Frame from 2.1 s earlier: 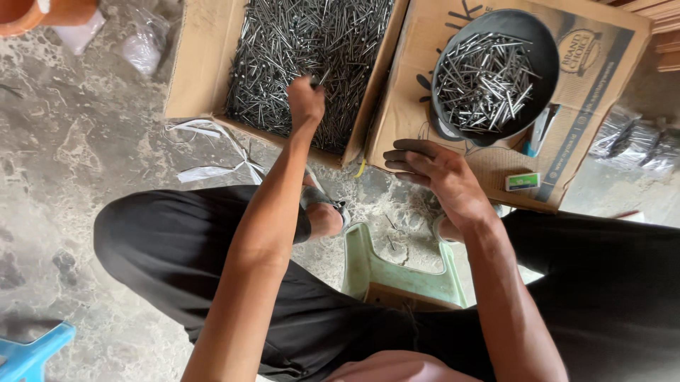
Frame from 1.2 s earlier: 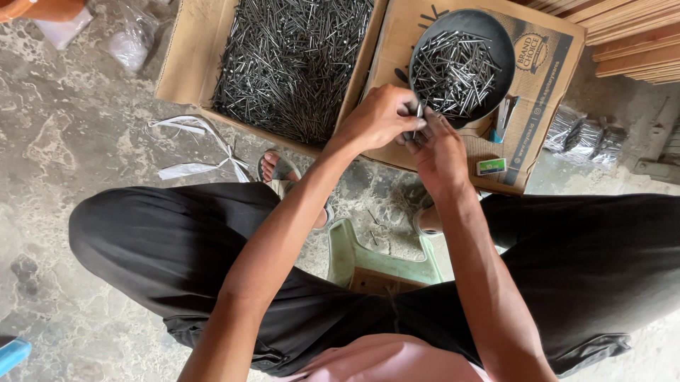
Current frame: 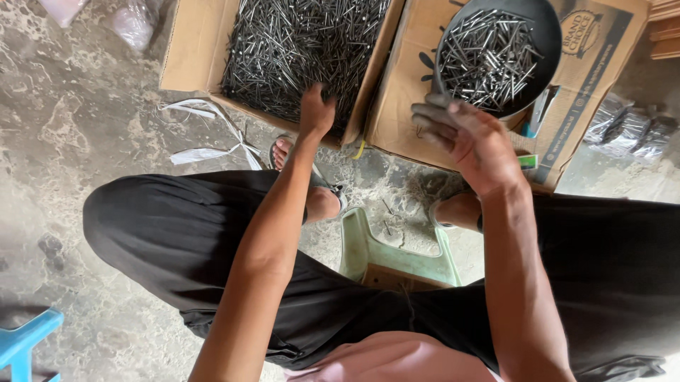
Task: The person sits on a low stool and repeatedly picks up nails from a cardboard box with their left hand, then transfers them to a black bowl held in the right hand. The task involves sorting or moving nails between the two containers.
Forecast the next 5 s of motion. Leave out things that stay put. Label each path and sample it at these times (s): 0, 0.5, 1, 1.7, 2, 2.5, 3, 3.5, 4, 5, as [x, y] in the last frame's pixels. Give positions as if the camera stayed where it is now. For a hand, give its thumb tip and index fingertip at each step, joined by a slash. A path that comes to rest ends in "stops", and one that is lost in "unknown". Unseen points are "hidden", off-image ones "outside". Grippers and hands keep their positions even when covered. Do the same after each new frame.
small bunch of steel nails: hidden hidden hidden [347, 80] [425, 86] [457, 100] hidden hidden hidden hidden
left hand: [336, 96]/[329, 85] [341, 39]/[336, 33] [337, 51]/[343, 57] [347, 83]/[351, 78] [420, 98]/[423, 99] [434, 95]/[441, 88] [355, 66]/[361, 57] [328, 76]/[326, 67] [320, 56]/[329, 64] [336, 76]/[341, 72]
right hand: [448, 111]/[431, 102] [410, 130]/[394, 125] [411, 125]/[395, 121] [395, 136]/[386, 125] [410, 120]/[416, 104] [466, 94]/[449, 102] [519, 86]/[482, 68] [408, 126]/[395, 118] [398, 129]/[387, 125] [390, 140]/[382, 128]

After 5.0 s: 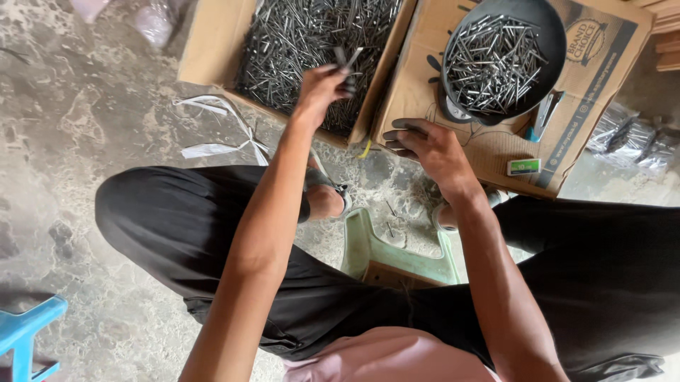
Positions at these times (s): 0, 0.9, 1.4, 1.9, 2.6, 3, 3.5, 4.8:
small bunch of steel nails: [346, 62] [494, 81] hidden hidden hidden hidden hidden hidden
small bunch of steel nails: hidden hidden hidden hidden hidden [364, 64] [478, 101] hidden
left hand: [347, 75]/[352, 72] [443, 70]/[438, 61] [328, 119]/[328, 109] [332, 90]/[344, 67] [329, 98]/[337, 102] [368, 71]/[370, 65] [472, 101]/[470, 68] [331, 90]/[338, 97]
right hand: [397, 135]/[390, 124] [531, 88]/[498, 70] [490, 94]/[472, 77] [411, 125]/[398, 117] [416, 122]/[406, 115] [416, 127]/[406, 117] [506, 97]/[483, 86] [465, 105]/[450, 92]

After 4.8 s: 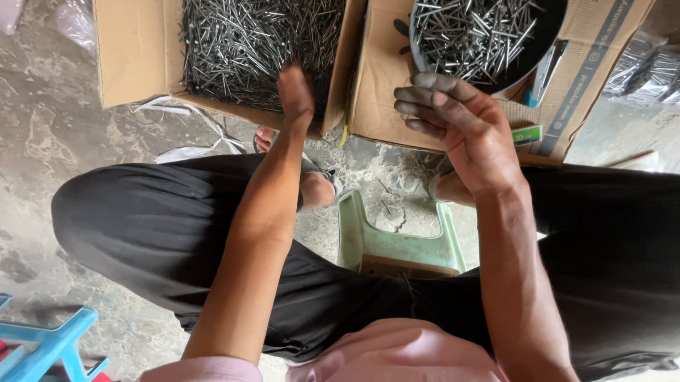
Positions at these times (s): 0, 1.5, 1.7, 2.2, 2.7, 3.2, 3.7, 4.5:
small bunch of steel nails: hidden [285, 74] [286, 75] [399, 87] [485, 74] hidden hidden hidden
left hand: [296, 69]/[305, 77] [290, 81]/[284, 66] [292, 81]/[287, 72] [390, 95]/[394, 90] [360, 37]/[361, 17] [292, 107]/[299, 95] [316, 105]/[318, 99] [303, 100]/[303, 105]
right hand: [435, 98]/[417, 80] [387, 138]/[374, 123] [374, 142]/[365, 127] [418, 115]/[369, 89] [553, 81]/[470, 47] [488, 90]/[462, 72] [396, 130]/[379, 132] [546, 112]/[486, 102]

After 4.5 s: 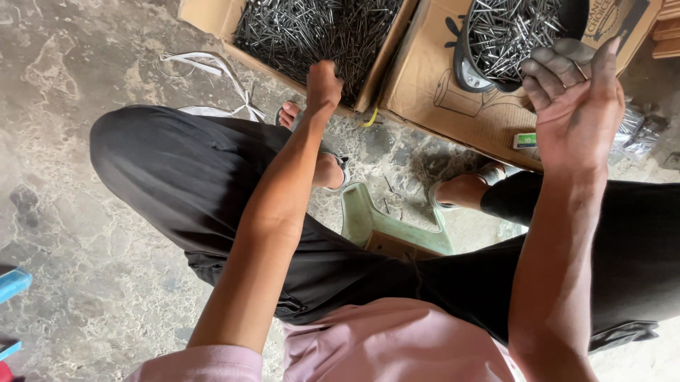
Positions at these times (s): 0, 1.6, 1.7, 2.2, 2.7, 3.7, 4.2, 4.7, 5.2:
small bunch of steel nails: hidden hidden hidden hidden hidden [460, 54] [521, 75] hidden hidden
right hand: [615, 45]/[558, 45] [621, 37]/[550, 9] [622, 42]/[540, 10] [504, 51]/[484, 47] [425, 84]/[412, 79] [491, 53]/[440, 51] [526, 58]/[506, 44] [627, 34]/[533, 12] [531, 44]/[495, 38]

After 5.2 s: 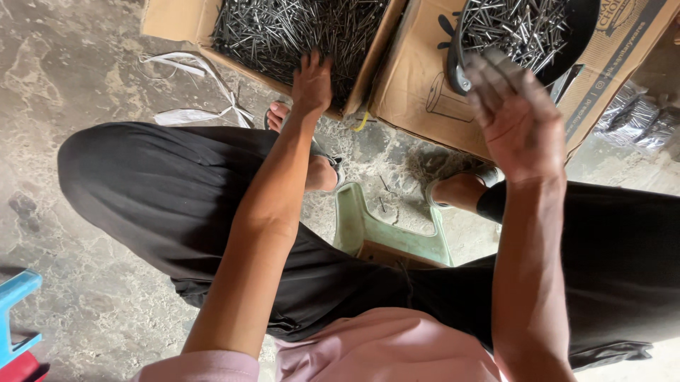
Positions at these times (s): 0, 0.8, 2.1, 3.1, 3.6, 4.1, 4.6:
left hand: [317, 79]/[333, 54] [319, 73]/[328, 78] [489, 93]/[501, 86] [318, 86]/[331, 77] [333, 88]/[336, 77] [335, 90]/[336, 90] [340, 91]/[336, 92]
right hand: [525, 73]/[489, 54] [492, 94]/[464, 77] [530, 76]/[483, 63] [539, 70]/[517, 42] [515, 76]/[494, 51] [517, 79]/[497, 55] [514, 83]/[497, 59]

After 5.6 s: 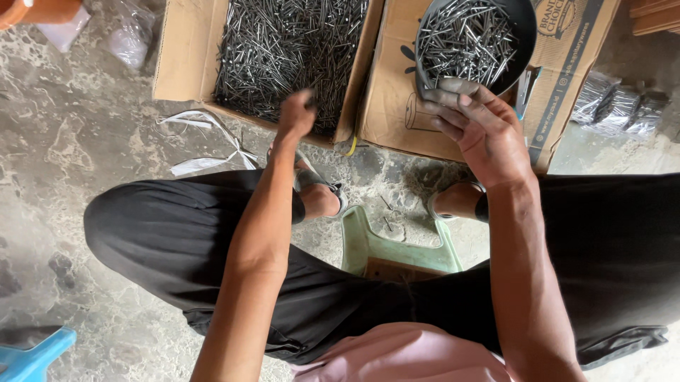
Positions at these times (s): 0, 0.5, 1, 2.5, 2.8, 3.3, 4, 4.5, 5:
small bunch of steel nails: hidden hidden hidden [468, 100] [483, 96] hidden hidden hidden hidden
small bunch of steel nails: hidden hidden hidden hidden hidden hidden hidden [307, 104] [322, 69]
left hand: [312, 107]/[315, 95] [321, 127]/[319, 119] [316, 123]/[317, 120] [452, 130]/[477, 125] [424, 94]/[441, 84] [315, 122]/[314, 111] [322, 124]/[325, 109] [311, 106]/[311, 105] [332, 72]/[328, 61]
right hand: [462, 97]/[446, 83] [443, 93]/[430, 82] [453, 95]/[439, 82] [479, 84]/[450, 80] [517, 73]/[483, 69] [532, 19]/[507, 38] [477, 66]/[480, 46] [467, 82]/[462, 67] [437, 101]/[437, 87]

